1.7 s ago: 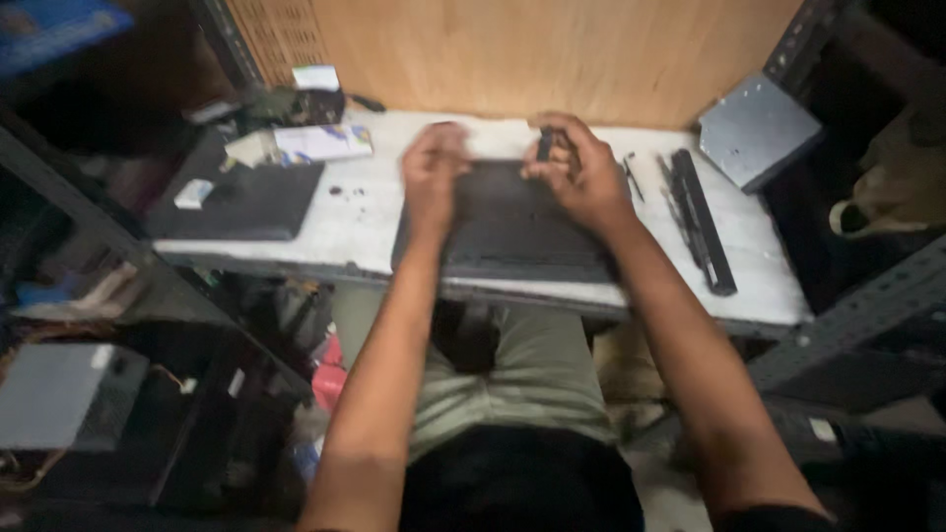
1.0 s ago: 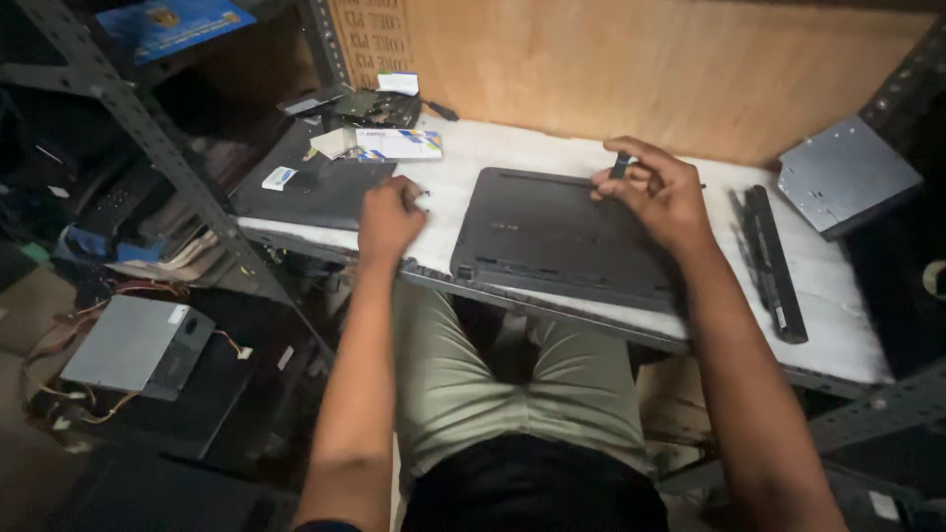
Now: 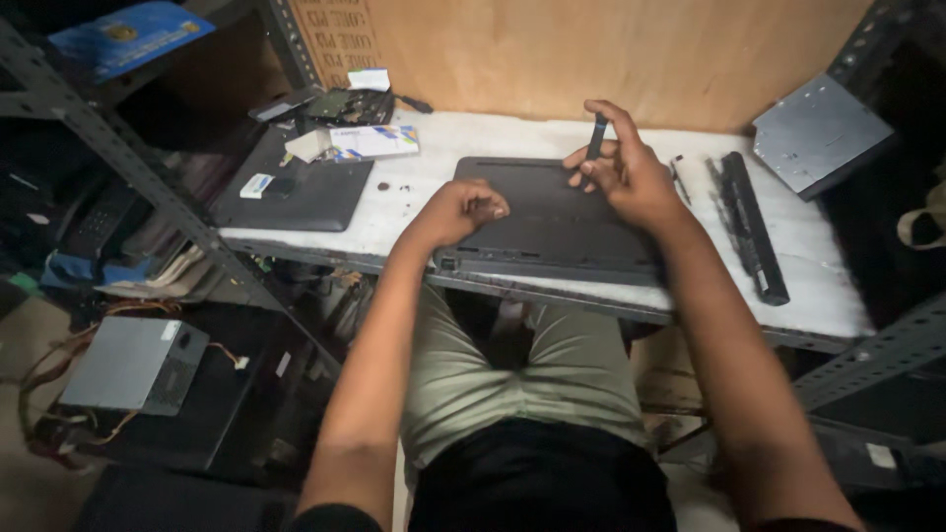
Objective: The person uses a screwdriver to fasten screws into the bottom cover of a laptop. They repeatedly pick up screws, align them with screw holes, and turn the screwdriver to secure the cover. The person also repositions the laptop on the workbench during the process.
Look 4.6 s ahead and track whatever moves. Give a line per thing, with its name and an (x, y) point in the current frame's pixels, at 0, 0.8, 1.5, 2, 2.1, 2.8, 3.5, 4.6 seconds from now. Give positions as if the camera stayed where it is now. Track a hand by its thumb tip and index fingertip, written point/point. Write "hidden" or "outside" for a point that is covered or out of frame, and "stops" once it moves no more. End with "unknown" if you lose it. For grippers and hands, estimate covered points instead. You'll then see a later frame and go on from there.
green and black screwdriver: (594, 145) (589, 156) (524, 147) (520, 150) (522, 150) (517, 152) stops
left hand: (503, 215)/(505, 212) (503, 217)/(521, 195) (503, 198)/(511, 187) (500, 199)/(510, 190) (500, 198)/(509, 189) (499, 198)/(509, 189) (514, 185)/(512, 169) (514, 185)/(516, 189)
right hand: (589, 164)/(591, 103) (578, 176)/(581, 124) (516, 163)/(521, 109) (517, 163)/(515, 113) (518, 162)/(517, 113) (511, 166)/(512, 115) stops

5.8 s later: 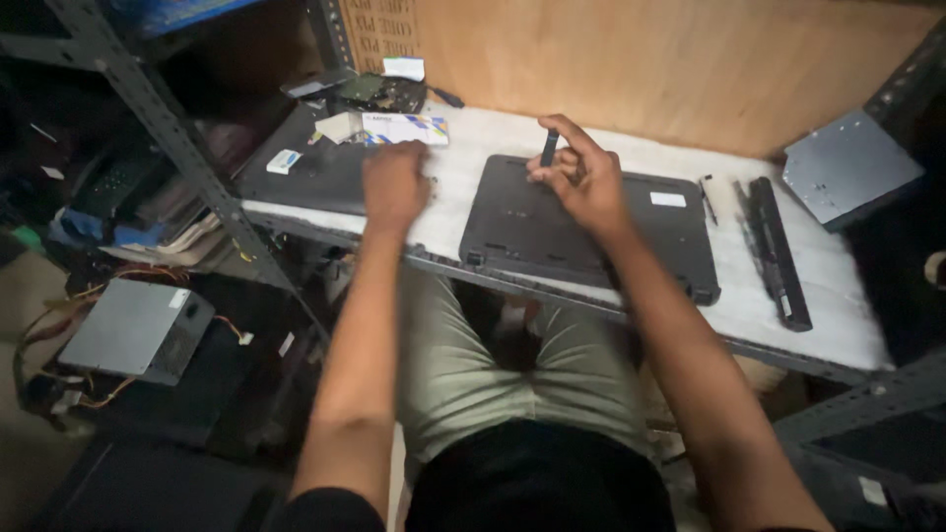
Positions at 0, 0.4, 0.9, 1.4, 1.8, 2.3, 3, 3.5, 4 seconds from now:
dark gray laptop with white label: (588, 226) (588, 226) (588, 226) (583, 227) (569, 232) (558, 226) (578, 224) (559, 215) (557, 212)
green and black screwdriver: (547, 154) (548, 155) (623, 123) (661, 291) (653, 243) (623, 175) (546, 144) (564, 125) (767, 173)
left hand: (419, 172)/(425, 160) (420, 191)/(424, 183) (423, 165)/(417, 161) (510, 158)/(503, 162) (472, 179)/(460, 184) (471, 224)/(456, 218) (637, 349)/(627, 324) (622, 275)/(617, 269) (657, 232)/(652, 231)
right hand: (541, 166)/(547, 118) (541, 169)/(548, 119) (604, 127)/(655, 77) (663, 316)/(684, 301) (647, 257)/(663, 259) (623, 185)/(628, 180) (545, 152)/(551, 149) (562, 144)/(561, 130) (744, 169)/(756, 150)

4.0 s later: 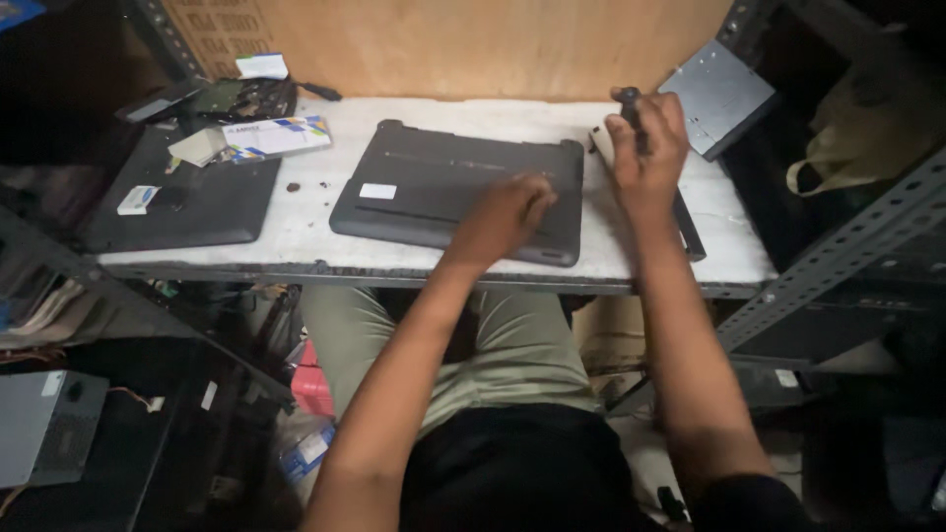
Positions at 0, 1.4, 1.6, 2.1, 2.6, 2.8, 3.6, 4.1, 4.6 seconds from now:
green and black screwdriver: (634, 118) (592, 120) (576, 115) (594, 113) (613, 112) (567, 129) (523, 134) stops
left hand: (551, 195)/(546, 194) (484, 237)/(481, 229) (465, 238)/(475, 223) (461, 234)/(471, 220) (502, 227)/(509, 196) (489, 219)/(501, 185) (491, 211)/(504, 194) (507, 214)/(506, 201) (511, 187)/(502, 169)
right hand: (613, 118)/(620, 98) (581, 139)/(606, 98) (562, 137)/(592, 96) (561, 134)/(592, 89) (585, 135)/(609, 97) (555, 145)/(581, 89) (500, 152)/(526, 100) (507, 151)/(524, 104) (499, 167)/(507, 123)

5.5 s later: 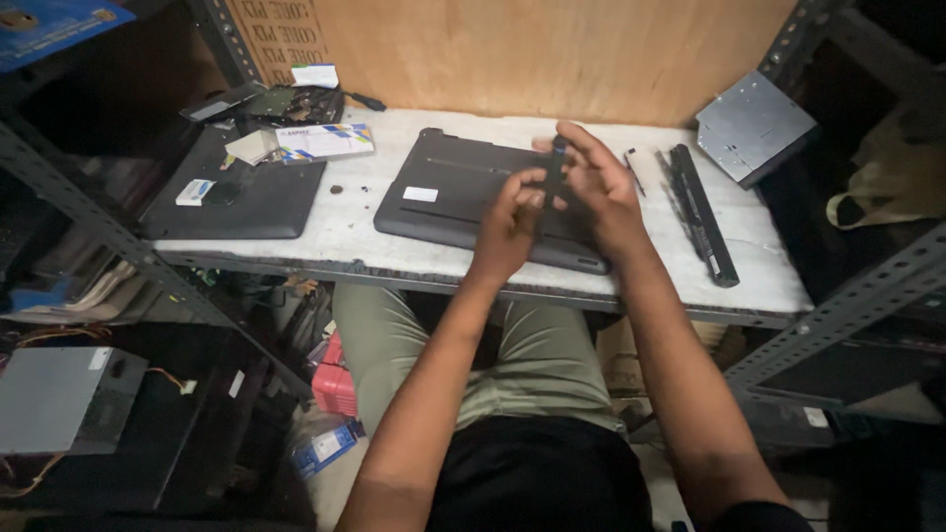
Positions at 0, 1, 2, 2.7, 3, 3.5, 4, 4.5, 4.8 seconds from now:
green and black screwdriver: (553, 171) (553, 170) (557, 175) (551, 169) (549, 170) (548, 172) (548, 171) (546, 144) (390, 140)
left hand: (546, 198)/(543, 178) (553, 203)/(553, 195) (337, 187)/(344, 174) (353, 191)/(352, 180) (364, 219)/(370, 210) (372, 223)/(376, 212) (362, 226)/(374, 203) (360, 212)/(373, 199) (361, 203)/(371, 195)
right hand: (563, 180)/(566, 139) (557, 184)/(569, 146) (554, 184)/(562, 141) (551, 185)/(559, 132) (551, 185)/(556, 133) (552, 187)/(557, 132) (549, 190)/(557, 134) (525, 173)/(553, 108) (396, 162)/(397, 100)

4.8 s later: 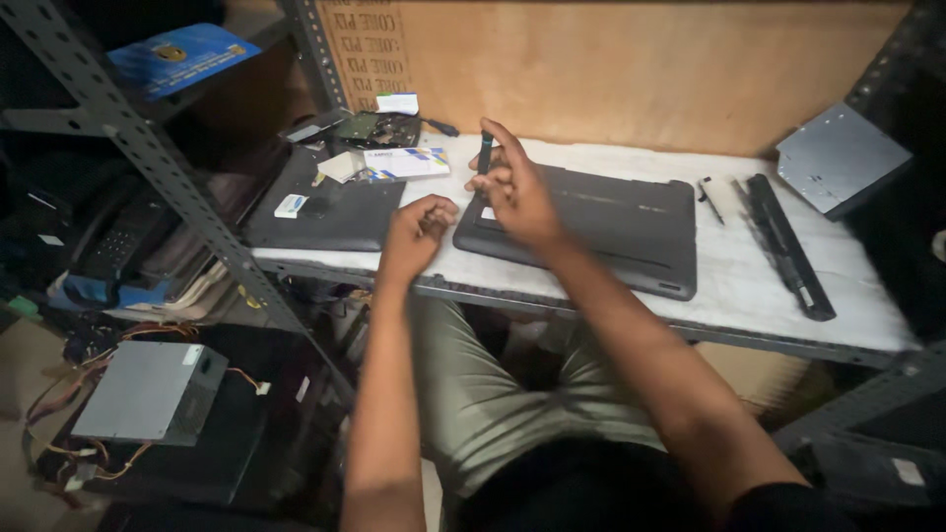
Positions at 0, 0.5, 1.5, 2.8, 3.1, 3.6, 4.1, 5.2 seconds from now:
green and black screwdriver: (483, 160) (492, 171) (511, 161) (502, 167) (504, 167) (493, 176) stops
left hand: (445, 219)/(454, 212) (448, 217)/(456, 211) (457, 231)/(466, 220) (469, 253)/(473, 239) (473, 243)/(472, 236) (469, 230)/(472, 224) (465, 226)/(471, 221) (459, 236)/(471, 226)
right hand: (487, 180)/(495, 122) (489, 182)/(508, 130) (503, 167)/(536, 118) (494, 175)/(521, 124) (495, 175)/(524, 124) (487, 185)/(510, 134) stops

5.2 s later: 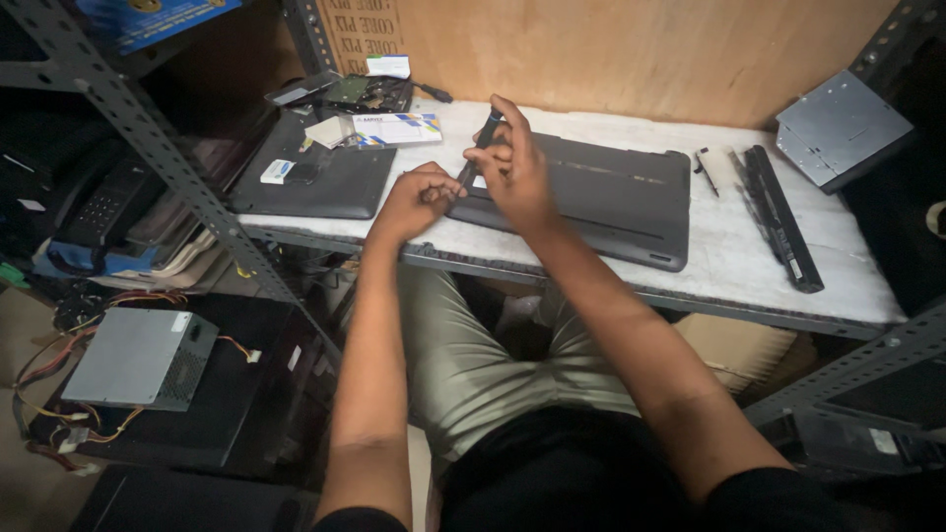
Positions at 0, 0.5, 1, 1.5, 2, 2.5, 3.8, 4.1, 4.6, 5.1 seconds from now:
green and black screwdriver: (483, 142) (471, 145) (456, 133) (452, 137) (462, 138) (455, 140) (451, 145) (458, 140) (471, 132) (494, 119)
left hand: (450, 205)/(463, 194) (444, 200)/(463, 190) (438, 162)/(447, 150) (453, 168)/(454, 154) (456, 171)/(442, 140) (454, 172)/(441, 132) (428, 176)/(426, 173) (424, 174)/(424, 169) (421, 166)/(425, 164) (429, 152)/(430, 155)
right hand: (484, 153)/(500, 98) (466, 157)/(478, 100) (450, 145)/(455, 95) (453, 152)/(447, 105) (453, 150)/(456, 104) (452, 156)/(450, 109) (451, 165)/(447, 110) (459, 159)/(459, 102) (460, 150)/(479, 92) (482, 133)/(514, 81)

